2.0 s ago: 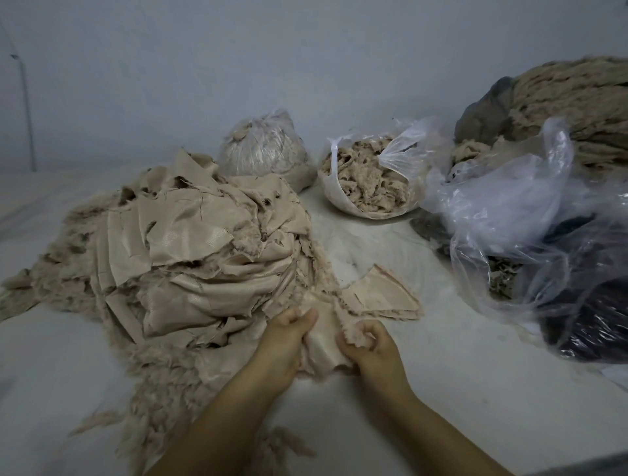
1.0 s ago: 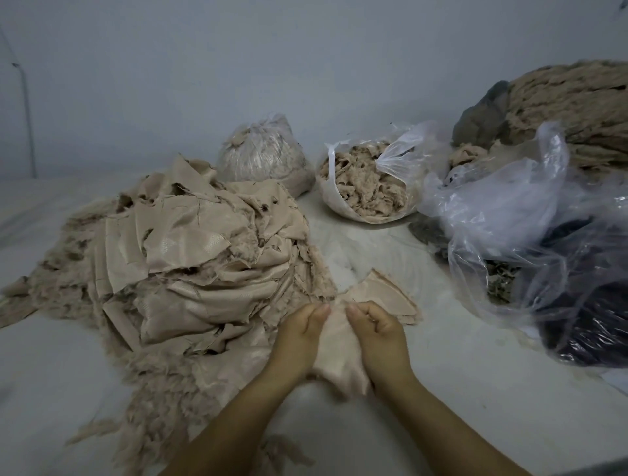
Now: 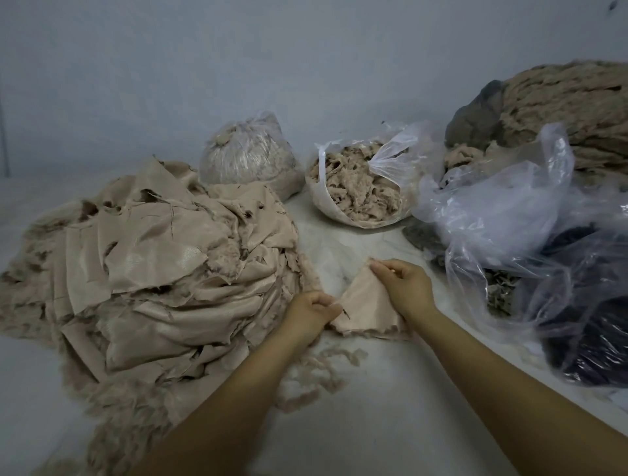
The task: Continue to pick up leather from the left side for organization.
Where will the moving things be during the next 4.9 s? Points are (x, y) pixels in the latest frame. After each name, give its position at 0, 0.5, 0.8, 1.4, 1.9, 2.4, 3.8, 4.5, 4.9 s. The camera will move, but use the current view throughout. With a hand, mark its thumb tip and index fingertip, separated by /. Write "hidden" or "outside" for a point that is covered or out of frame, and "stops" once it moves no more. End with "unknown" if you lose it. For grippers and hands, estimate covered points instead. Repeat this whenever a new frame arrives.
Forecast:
beige leather piece: hidden hidden hidden (286, 374) (306, 375) (300, 397) (319, 388) (339, 405) (357, 408)
left hand: (339, 304)/(338, 305) (284, 365)/(293, 366) (249, 390)/(256, 371) (276, 353)/(250, 373) (293, 348)/(297, 365) (290, 316)/(290, 332) (321, 362)/(325, 363) (305, 366)/(282, 374) (300, 374)/(269, 382)
right hand: (372, 261)/(368, 266) (313, 364)/(320, 373) (277, 370)/(283, 375) (304, 336)/(313, 365) (305, 363)/(306, 339) (292, 352)/(300, 366) (324, 327)/(319, 351) (311, 369)/(320, 380) (327, 384)/(333, 395)

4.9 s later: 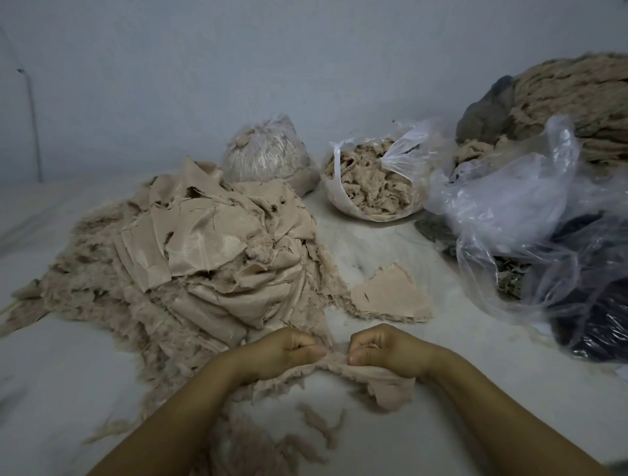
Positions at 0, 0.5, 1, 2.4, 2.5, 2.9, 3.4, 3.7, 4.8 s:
beige leather piece: (375, 378) (347, 334) (345, 336) (353, 360) (354, 355) (355, 352) (351, 357) (351, 362) (360, 315)
left hand: (322, 349)/(295, 355) (339, 310)/(351, 327) (327, 303)/(328, 322) (331, 299)/(338, 294) (334, 297)/(340, 296) (339, 299)/(339, 312) (339, 306)/(339, 320) (334, 307)/(326, 325) (323, 287)/(330, 304)
right hand: (347, 357)/(353, 365) (349, 310)/(349, 315) (359, 299)/(354, 315) (343, 322)/(340, 335) (346, 318)/(349, 334) (341, 315)/(337, 332) (346, 320)/(338, 342) (333, 323)/(330, 346) (376, 274)/(368, 278)

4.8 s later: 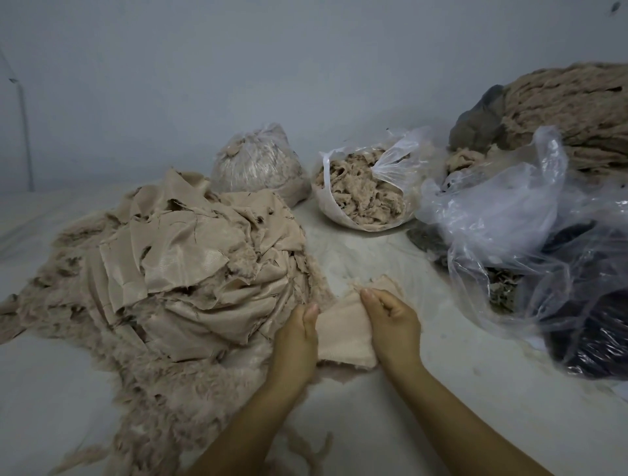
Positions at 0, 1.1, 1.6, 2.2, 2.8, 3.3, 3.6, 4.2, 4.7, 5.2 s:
beige leather piece: (346, 332) (382, 304) (387, 301) stops
beige leather piece: hidden hidden hidden hidden hidden hidden hidden (271, 386) (257, 386) (311, 421)
large heap of beige leather sheets: (186, 281) (186, 281) (190, 281) (192, 284) (188, 285) (184, 294) (187, 293) (192, 290) stops
left hand: (309, 302)/(317, 319) (330, 304)/(320, 313) (272, 360)/(295, 366) (242, 379)/(242, 392) (248, 393)/(236, 387) (243, 464)/outside outside (259, 361)/(269, 335) (240, 344)/(259, 343) (261, 361)/(266, 338)
right hand: (364, 288)/(355, 293) (368, 299)/(365, 280) (292, 327)/(306, 307) (269, 403)/(282, 404) (325, 353)/(321, 352) (302, 355)/(317, 407) (304, 359)/(312, 367) (344, 356)/(323, 353) (245, 394)/(251, 387) (314, 422)/(309, 418)

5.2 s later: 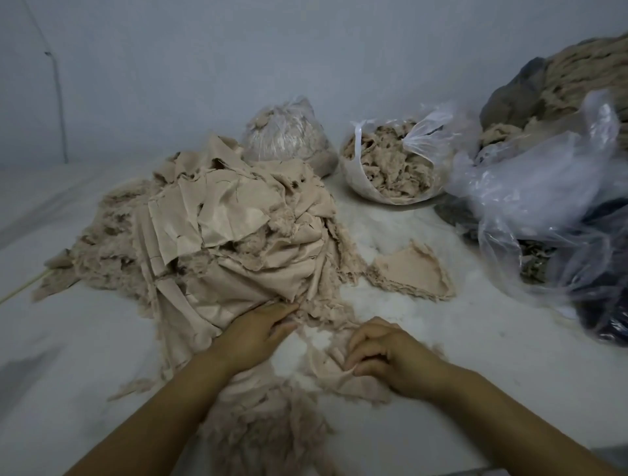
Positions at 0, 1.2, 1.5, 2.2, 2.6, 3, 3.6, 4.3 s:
beige leather piece: (343, 368) (371, 332) (379, 306) (380, 286) (374, 299) (374, 302) (380, 298) (408, 255)
left hand: (294, 316)/(298, 297) (372, 310)/(367, 311) (320, 289)/(322, 309) (306, 282)/(331, 291) (355, 269)/(364, 272) (366, 272)/(371, 281) (361, 264)/(363, 292) (344, 280)/(329, 280)
right hand: (347, 369)/(341, 365) (375, 304)/(366, 296) (398, 288)/(391, 274) (394, 266)/(392, 248) (389, 282)/(393, 272) (380, 271)/(370, 280) (389, 259)/(394, 286) (398, 265)/(395, 263)

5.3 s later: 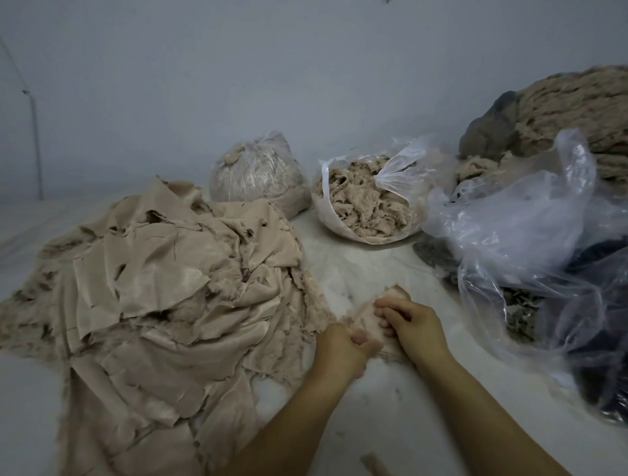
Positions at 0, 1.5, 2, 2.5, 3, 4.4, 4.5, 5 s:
beige leather piece: hidden hidden hidden hidden (285, 376) (309, 401) (310, 399) (317, 372)
large heap of beige leather sheets: (172, 306) (159, 294) (156, 287) (136, 288) (150, 298) stops
left hand: (381, 341)/(370, 356) (221, 317)/(207, 274) (208, 279)/(211, 265) (264, 299)/(275, 287) (246, 334)/(243, 328) (321, 347)/(327, 336) (317, 341)/(323, 340) (301, 342)/(292, 370)
right hand: (387, 310)/(374, 304) (262, 321)/(290, 284) (225, 338)/(235, 296) (260, 389)/(273, 403) (322, 389)/(324, 402) (310, 363)/(325, 364) (313, 358)/(321, 382) (343, 335)/(346, 356)

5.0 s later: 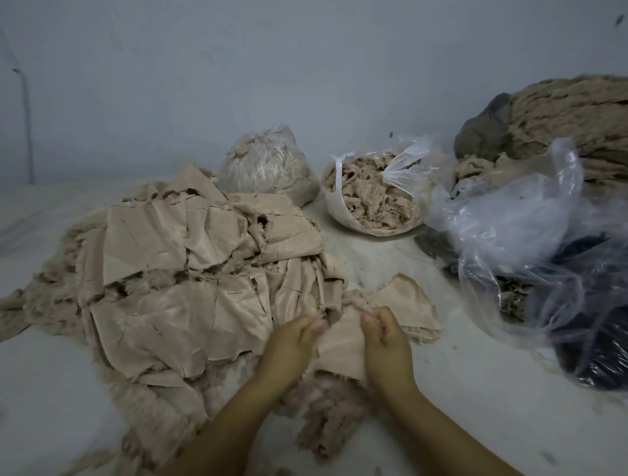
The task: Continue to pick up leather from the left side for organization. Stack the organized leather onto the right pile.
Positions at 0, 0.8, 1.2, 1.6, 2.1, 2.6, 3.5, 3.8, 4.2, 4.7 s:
beige leather piece: (341, 345) (336, 330) (338, 349) (362, 332) (382, 299) (406, 298) stops
beige leather piece: hidden hidden hidden hidden (339, 403) (335, 405) (339, 368) (344, 387) (342, 363) (305, 332)
left hand: (323, 321)/(318, 344) (327, 302)/(323, 314) (344, 310)/(345, 324) (318, 299)/(331, 322) (353, 288)/(358, 298) (335, 364)/(334, 349) (332, 317)/(343, 331) (346, 348)/(341, 344) (332, 322)/(340, 332) (289, 290)/(299, 296)
right hand: (363, 314)/(366, 332) (374, 308)/(366, 327) (344, 305)/(331, 318) (357, 298)/(355, 327) (397, 271)/(397, 294) (329, 392)/(327, 371) (347, 339)/(349, 358) (336, 339)/(341, 346) (365, 316)/(359, 337) (333, 345)/(325, 346)

